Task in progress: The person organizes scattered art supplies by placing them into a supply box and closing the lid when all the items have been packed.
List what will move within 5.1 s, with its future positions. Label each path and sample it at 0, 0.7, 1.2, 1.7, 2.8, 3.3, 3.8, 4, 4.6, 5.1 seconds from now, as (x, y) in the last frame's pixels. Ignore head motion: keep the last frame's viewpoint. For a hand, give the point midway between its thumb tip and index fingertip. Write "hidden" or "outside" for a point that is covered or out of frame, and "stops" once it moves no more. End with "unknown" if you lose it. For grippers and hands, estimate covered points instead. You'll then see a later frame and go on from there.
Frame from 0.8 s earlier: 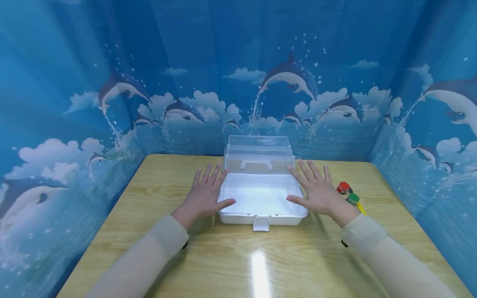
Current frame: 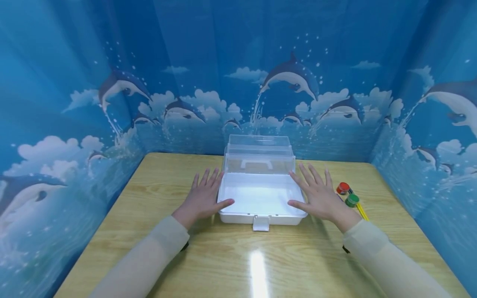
right hand: (290, 187) (292, 187) (297, 186) (307, 184) (341, 186) (358, 192) (360, 203) stops

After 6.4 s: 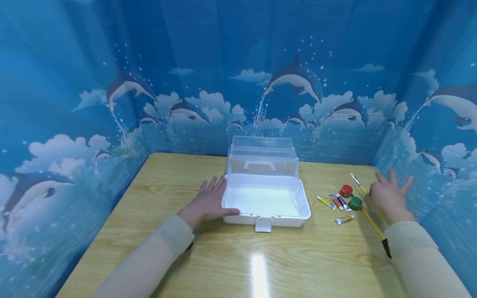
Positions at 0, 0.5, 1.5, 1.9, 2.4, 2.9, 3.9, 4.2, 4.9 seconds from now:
yellow flat paintbrush: (369, 198) (363, 187) (331, 172) (314, 169) (292, 173) (277, 183) (267, 204) (267, 207) (265, 212)
right hand: (367, 200) (362, 188) (331, 168) (316, 166) (293, 172) (277, 182) (265, 205) (267, 209) (267, 211)

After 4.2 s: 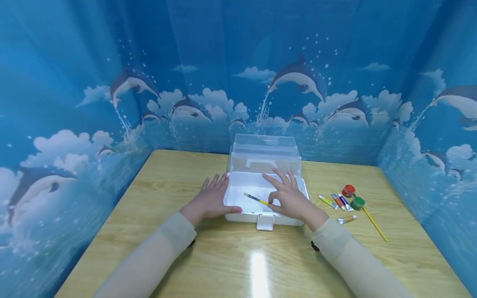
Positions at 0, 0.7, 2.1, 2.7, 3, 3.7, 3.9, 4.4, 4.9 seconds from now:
right hand: (269, 207) (269, 210) (285, 204) (311, 198) (324, 197) (355, 197) (358, 199) (365, 207) (365, 212)

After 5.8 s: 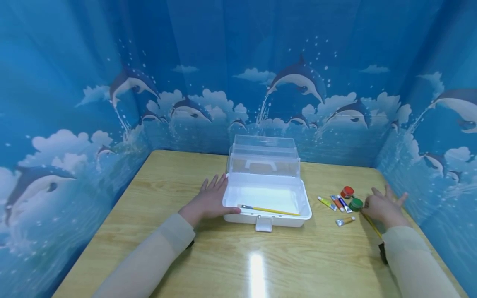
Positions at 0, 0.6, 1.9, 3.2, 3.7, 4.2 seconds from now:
yellow fine-tipped paintbrush: (364, 214) (366, 214) (358, 183) (303, 178) (282, 181) (275, 189)
right hand: (363, 213) (365, 211) (355, 183) (302, 175) (282, 180) (275, 188)

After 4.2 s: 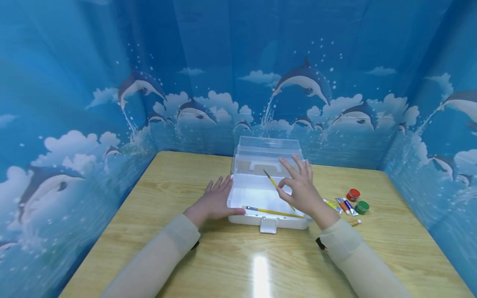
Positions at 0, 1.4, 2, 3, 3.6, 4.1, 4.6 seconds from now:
yellow fine-tipped paintbrush: (279, 190) (277, 203) (275, 210) stops
right hand: (279, 190) (278, 206) (276, 207) (287, 202) (304, 197) (318, 196) (326, 197)

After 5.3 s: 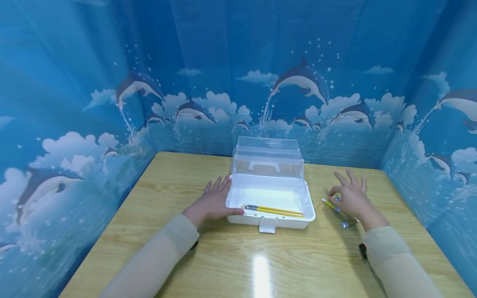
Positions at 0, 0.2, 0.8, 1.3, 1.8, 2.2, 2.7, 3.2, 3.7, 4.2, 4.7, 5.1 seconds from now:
yellow paint tube: (331, 205) (331, 205) (328, 204) (328, 203) (329, 202) (332, 196) (329, 186) (319, 178) (304, 173) (294, 174) (288, 178) (288, 180)
right hand: (329, 201) (329, 202) (330, 206) (331, 208) (332, 207) (334, 201) (330, 192) (321, 184) (306, 178) (294, 179) (289, 182) (290, 185)

